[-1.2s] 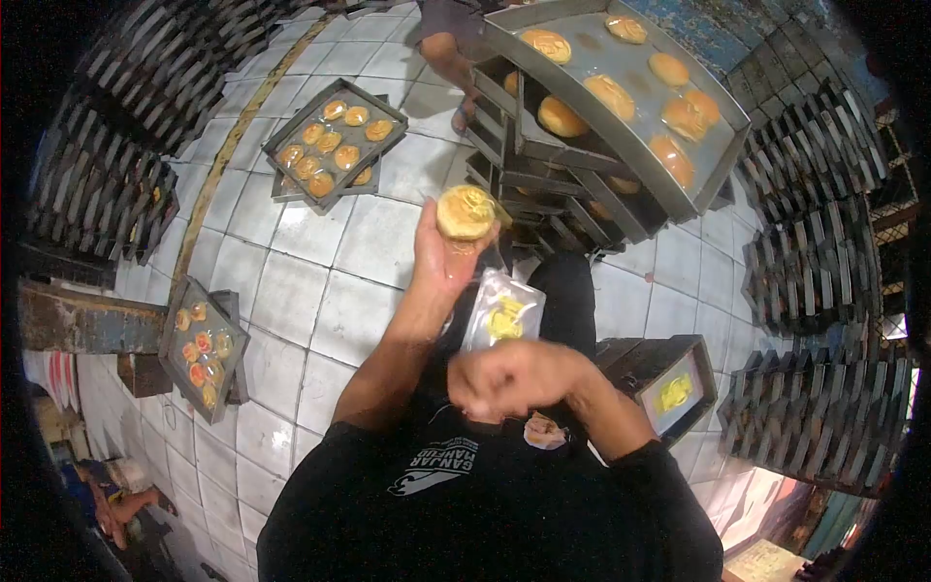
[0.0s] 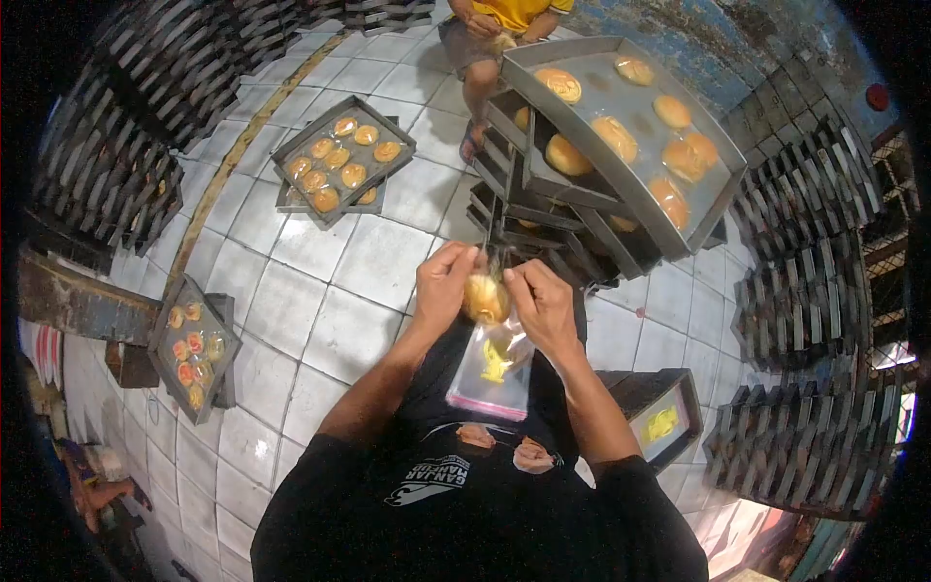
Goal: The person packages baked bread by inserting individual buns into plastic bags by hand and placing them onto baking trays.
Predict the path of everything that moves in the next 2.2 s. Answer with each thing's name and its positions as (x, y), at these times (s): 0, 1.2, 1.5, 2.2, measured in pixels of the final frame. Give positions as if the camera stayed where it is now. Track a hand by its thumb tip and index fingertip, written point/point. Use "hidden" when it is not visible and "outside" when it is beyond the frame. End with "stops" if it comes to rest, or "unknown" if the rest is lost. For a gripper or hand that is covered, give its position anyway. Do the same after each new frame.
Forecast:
bun in clear plastic bag: (486, 295) (639, 107) stops
clear plastic bag with yellow print: hidden (509, 353) (514, 356) (501, 255)
left hand: (469, 247)/(482, 254) (500, 331)/(508, 299) (507, 359)/(518, 344) (493, 281)/(498, 291)
right hand: (512, 270)/(516, 277) (583, 296)/(600, 265) (547, 364)/(549, 346) (698, 129)/(706, 136)

